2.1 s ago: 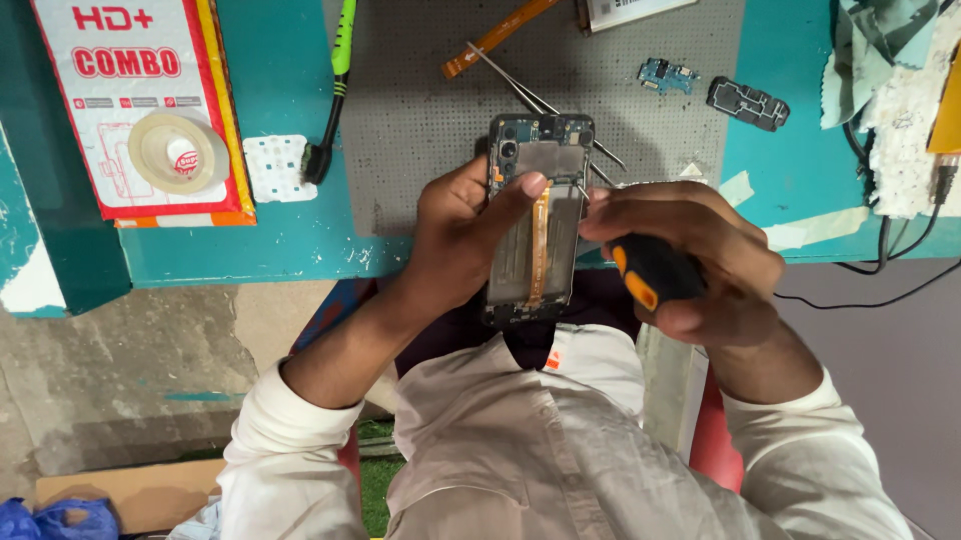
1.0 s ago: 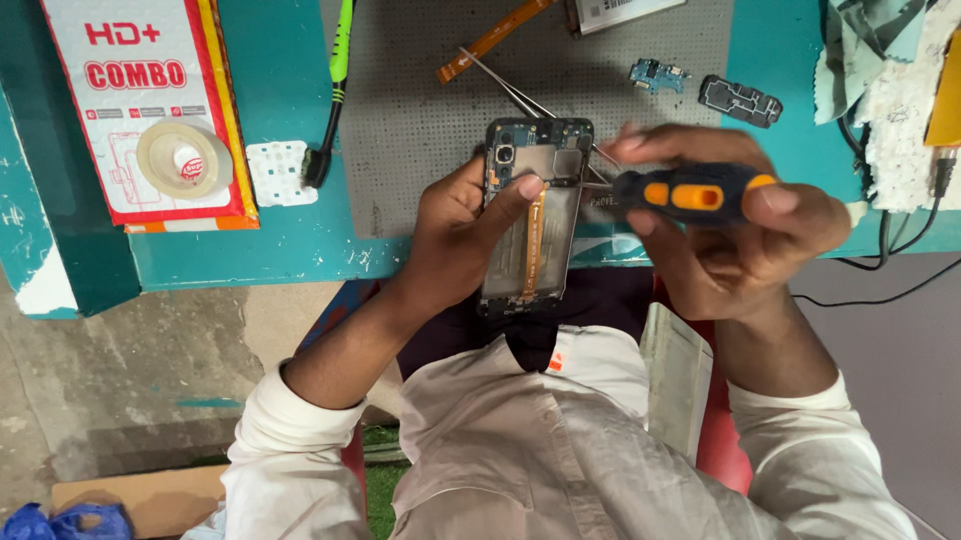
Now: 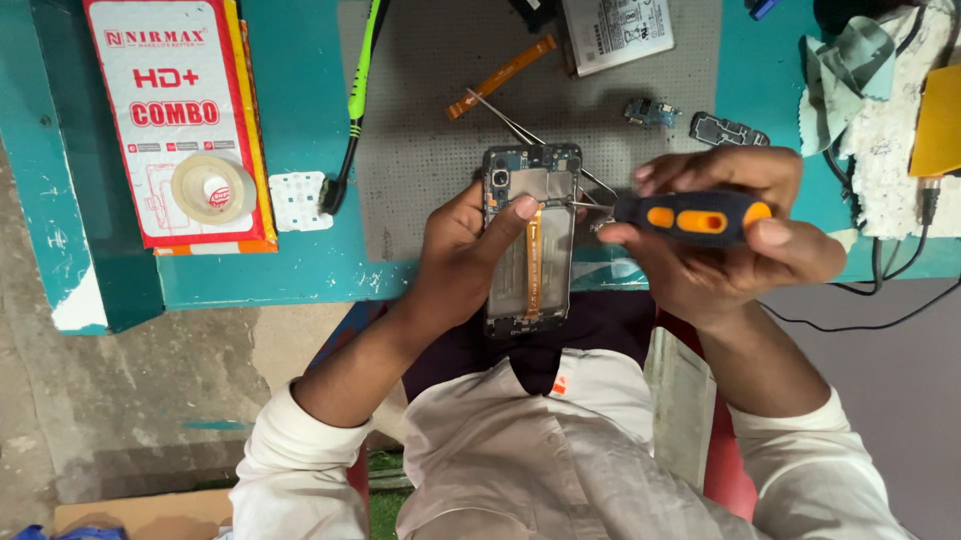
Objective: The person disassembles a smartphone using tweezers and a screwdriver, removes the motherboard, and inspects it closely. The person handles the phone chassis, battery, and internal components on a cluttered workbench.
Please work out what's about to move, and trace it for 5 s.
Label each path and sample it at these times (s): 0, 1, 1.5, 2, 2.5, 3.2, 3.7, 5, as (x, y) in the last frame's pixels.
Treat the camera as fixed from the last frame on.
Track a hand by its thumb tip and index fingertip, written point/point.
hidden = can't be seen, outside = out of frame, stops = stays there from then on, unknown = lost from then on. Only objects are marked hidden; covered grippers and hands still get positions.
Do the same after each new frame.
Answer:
opened smartphone chassis: (530, 240) (529, 235) (531, 233) (525, 284) (525, 291) (529, 290) (530, 288) (528, 267)
black and orange screwdriver: (679, 218) (659, 224) (645, 236) (606, 276) (598, 290) (626, 300) (628, 298) (646, 225)
left hand: (528, 205)/(548, 190) (524, 203)/(543, 186) (528, 195)/(546, 175) (532, 231)/(555, 212) (539, 236)/(559, 226) (544, 245)/(568, 229) (545, 243)/(565, 232) (537, 227)/(559, 216)
right hand: (599, 226)/(754, 221) (620, 214)/(708, 226) (612, 237)/(689, 247) (574, 284)/(637, 294) (605, 306)/(610, 299) (610, 328)/(666, 327) (620, 323)/(657, 327) (608, 258)/(692, 224)

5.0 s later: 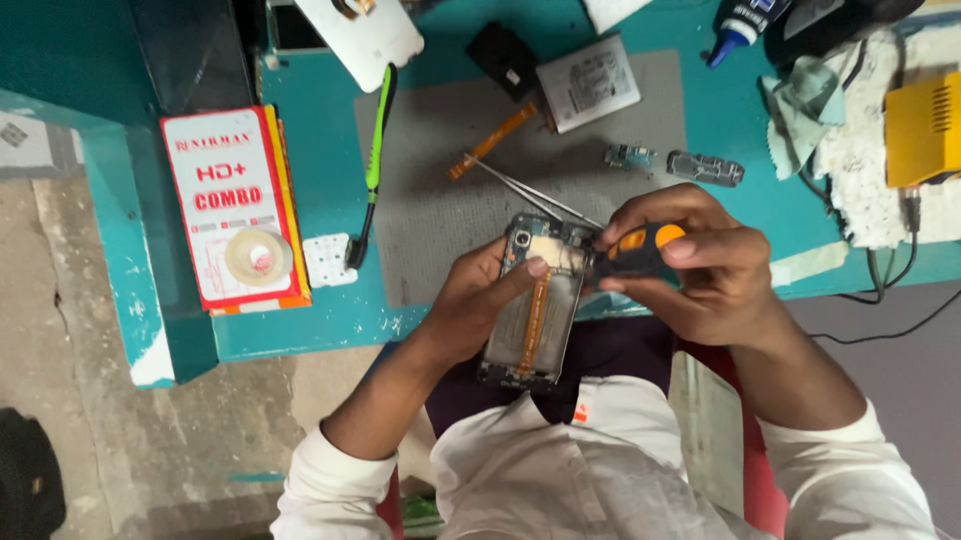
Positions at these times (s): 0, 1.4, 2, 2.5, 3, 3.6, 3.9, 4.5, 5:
black and orange screwdriver: (634, 249) (674, 199) (637, 241) (636, 245) (623, 263) (613, 265) (618, 263) (624, 264) (621, 251)
right hand: (607, 284)/(670, 243) (643, 226)/(714, 157) (614, 260)/(658, 210) (615, 264)/(658, 215) (607, 267)/(637, 265) (576, 303)/(618, 269) (593, 278)/(631, 261) (583, 294)/(642, 244) (575, 285)/(641, 234)

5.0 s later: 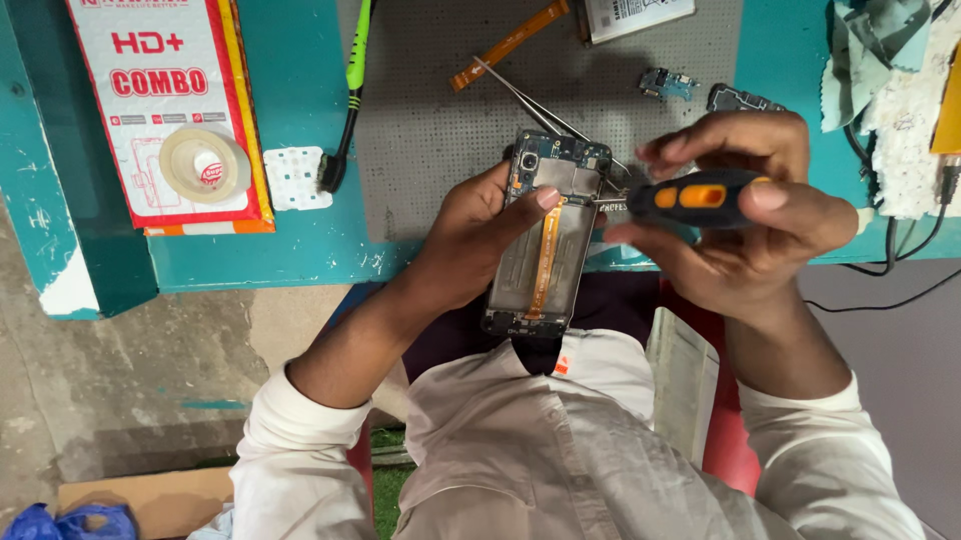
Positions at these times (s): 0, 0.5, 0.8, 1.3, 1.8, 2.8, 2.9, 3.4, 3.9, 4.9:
opened smartphone chassis: (547, 235) (550, 233) (547, 233) (549, 234) (545, 234) (547, 233) (547, 233) (547, 234) (543, 232) (418, 174)
black and orange screwdriver: (686, 198) (685, 196) (681, 203) (678, 212) (682, 189) (681, 205) (680, 209) (694, 184) (789, 133) (639, 187)
long metal tweezers: (542, 114) (542, 114) (542, 114) (542, 114) (542, 114) (542, 114) (542, 114) (542, 114) (542, 114) (565, 139)
left hand: (548, 192)/(572, 183) (554, 193)/(576, 185) (546, 197)/(572, 181) (550, 196)/(577, 182) (547, 194)/(570, 181) (547, 196)/(573, 184) (547, 195)/(571, 186) (548, 196)/(573, 187) (548, 195)/(579, 182) (425, 139)/(408, 114)
right hand: (607, 233)/(735, 181) (610, 222)/(735, 195) (627, 240)/(731, 187) (613, 241)/(731, 215) (616, 212)/(750, 166) (646, 223)/(718, 190) (627, 238)/(719, 197) (609, 225)/(732, 180) (720, 171)/(880, 106) (579, 192)/(621, 136)

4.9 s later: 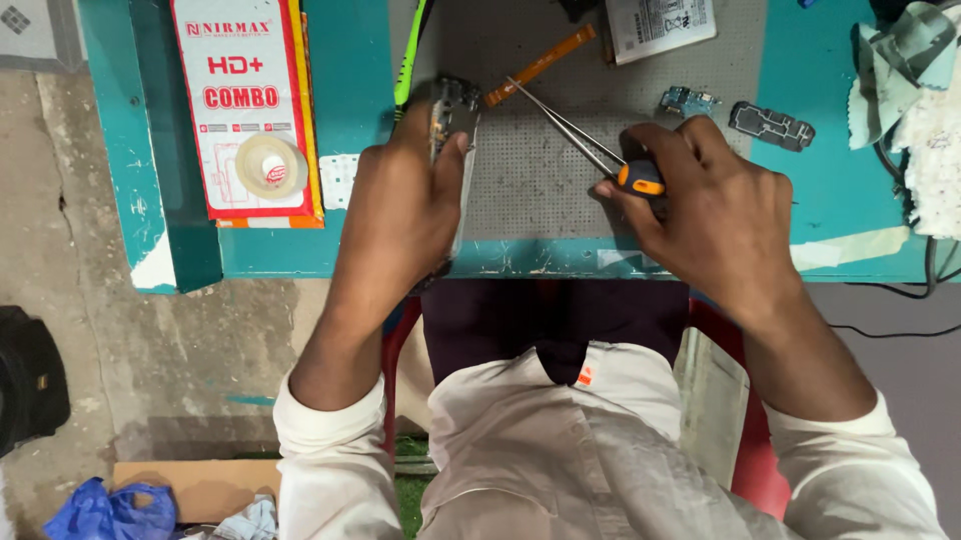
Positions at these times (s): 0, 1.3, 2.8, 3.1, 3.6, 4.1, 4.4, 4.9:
opened smartphone chassis: (452, 172) (506, 192) (553, 212) (553, 214) (546, 212) (556, 212) stops
black and orange screwdriver: (641, 174) (854, 113) (634, 136) stops
long metal tweezers: (587, 144) (806, 85) (809, 63) (809, 63) (799, 58) (828, 101) (736, 111) (765, 137)
black plastic phone speaker cover: (772, 126) (772, 126) (754, 116) (766, 108) (777, 88) stops
left hand: (460, 141)/(446, 120) (511, 156)/(517, 135) (553, 212)/(562, 167) (551, 226)/(557, 171) (552, 233)/(553, 170) (556, 230)/(561, 160) (557, 232)/(564, 165) (560, 236)/(569, 171)
right hand: (599, 192)/(639, 141) (823, 137)/(852, 125) (743, 162)/(768, 110) (743, 154)/(768, 108) (808, 110)/(833, 88) (854, 100)/(873, 65) (763, 109)/(767, 72) (713, 148)/(794, 120)

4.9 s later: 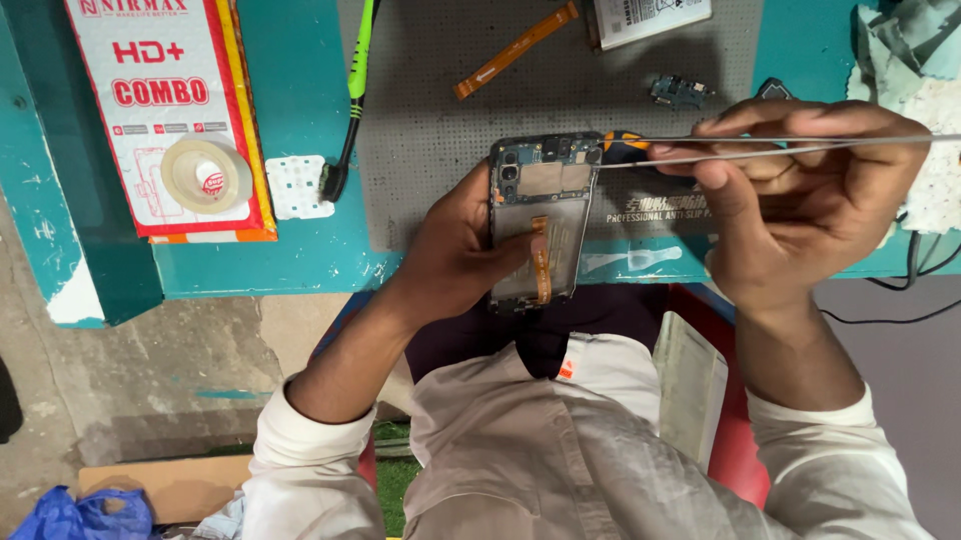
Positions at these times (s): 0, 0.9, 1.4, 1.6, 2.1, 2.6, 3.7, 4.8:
long metal tweezers: (778, 147) (785, 125) (729, 87) (727, 86) (726, 95) (726, 92) (719, 148) (715, 163)
left hand: (541, 242)/(550, 168) (546, 245)/(554, 179) (544, 242)/(553, 173) (545, 242)/(553, 172) (506, 193)/(542, 165) (495, 154)/(538, 163) (473, 133)/(524, 165) (460, 129)/(516, 157)
right hand: (713, 150)/(810, 124) (727, 140)/(802, 108) (720, 98)/(751, 45) (719, 98)/(750, 45) (718, 103)/(752, 49) (719, 98)/(768, 43) (689, 162)/(731, 134) (686, 170)/(728, 150)

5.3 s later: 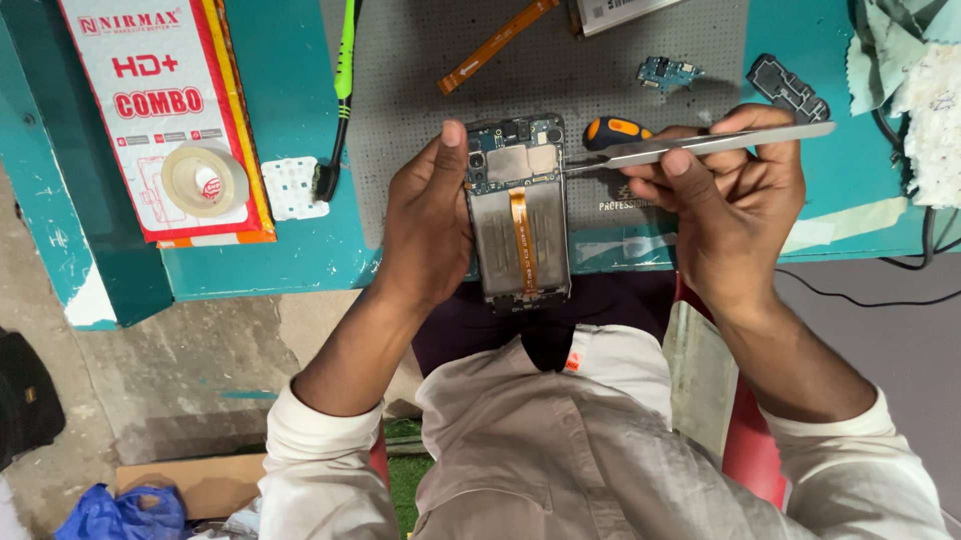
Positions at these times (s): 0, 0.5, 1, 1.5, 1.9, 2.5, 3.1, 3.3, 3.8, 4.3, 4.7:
long metal tweezers: (700, 147) (692, 145) (694, 139) (694, 135) (694, 127) (700, 123) (691, 126) (691, 126) (889, 70) (800, 86) (836, 92)
right hand: (678, 153)/(720, 135) (681, 148)/(709, 128) (685, 143)/(706, 126) (679, 137)/(707, 111) (677, 128)/(704, 103) (682, 124)/(699, 103) (686, 122)/(695, 109) (686, 124)/(695, 110) (823, 90)/(846, 32) (801, 124)/(832, 114) (640, 197)/(647, 174)

